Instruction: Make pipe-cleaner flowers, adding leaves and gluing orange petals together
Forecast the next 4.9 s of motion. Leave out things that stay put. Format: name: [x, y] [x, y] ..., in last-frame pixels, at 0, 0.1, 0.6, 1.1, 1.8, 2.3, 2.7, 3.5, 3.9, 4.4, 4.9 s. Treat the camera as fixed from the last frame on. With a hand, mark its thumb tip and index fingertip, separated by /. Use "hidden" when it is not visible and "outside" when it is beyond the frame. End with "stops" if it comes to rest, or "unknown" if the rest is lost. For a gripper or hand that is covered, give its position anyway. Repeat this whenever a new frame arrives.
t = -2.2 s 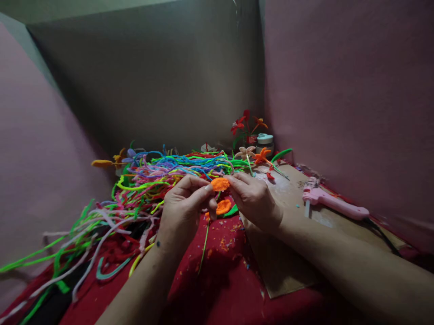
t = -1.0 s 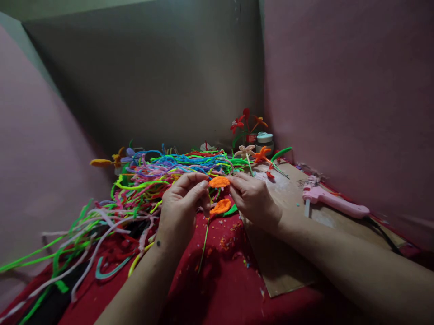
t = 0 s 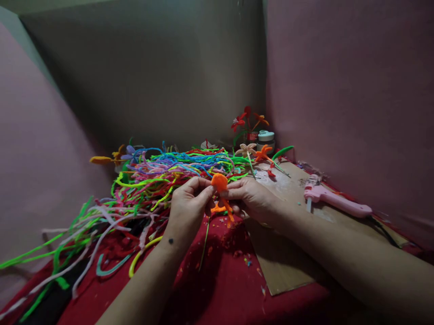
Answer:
orange pipe-cleaner petal: [220, 184] [220, 184] [226, 177] [223, 180] stops
right hand: [218, 196]/[217, 199] [217, 197]/[217, 201] [221, 183]/[220, 189] [217, 193]/[225, 200] [217, 189]/[227, 196] [218, 194]/[223, 198] [218, 193]/[217, 196] [229, 183]/[231, 175] [233, 179]/[230, 183] [234, 181]/[230, 184] [231, 183]/[226, 183]

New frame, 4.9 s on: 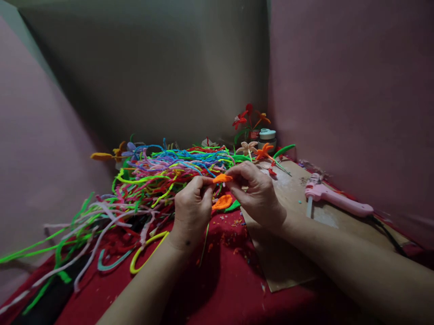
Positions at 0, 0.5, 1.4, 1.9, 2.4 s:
orange pipe-cleaner petal: [222, 179] [222, 182] [218, 178] [217, 177] [211, 171]
pink hot glue gun: [334, 198] [334, 198] [334, 198] [320, 191] [323, 158]
right hand: [232, 180]/[227, 181] [234, 182]/[228, 184] [289, 184]/[278, 172] [326, 196]/[323, 180] [313, 177]/[304, 174]

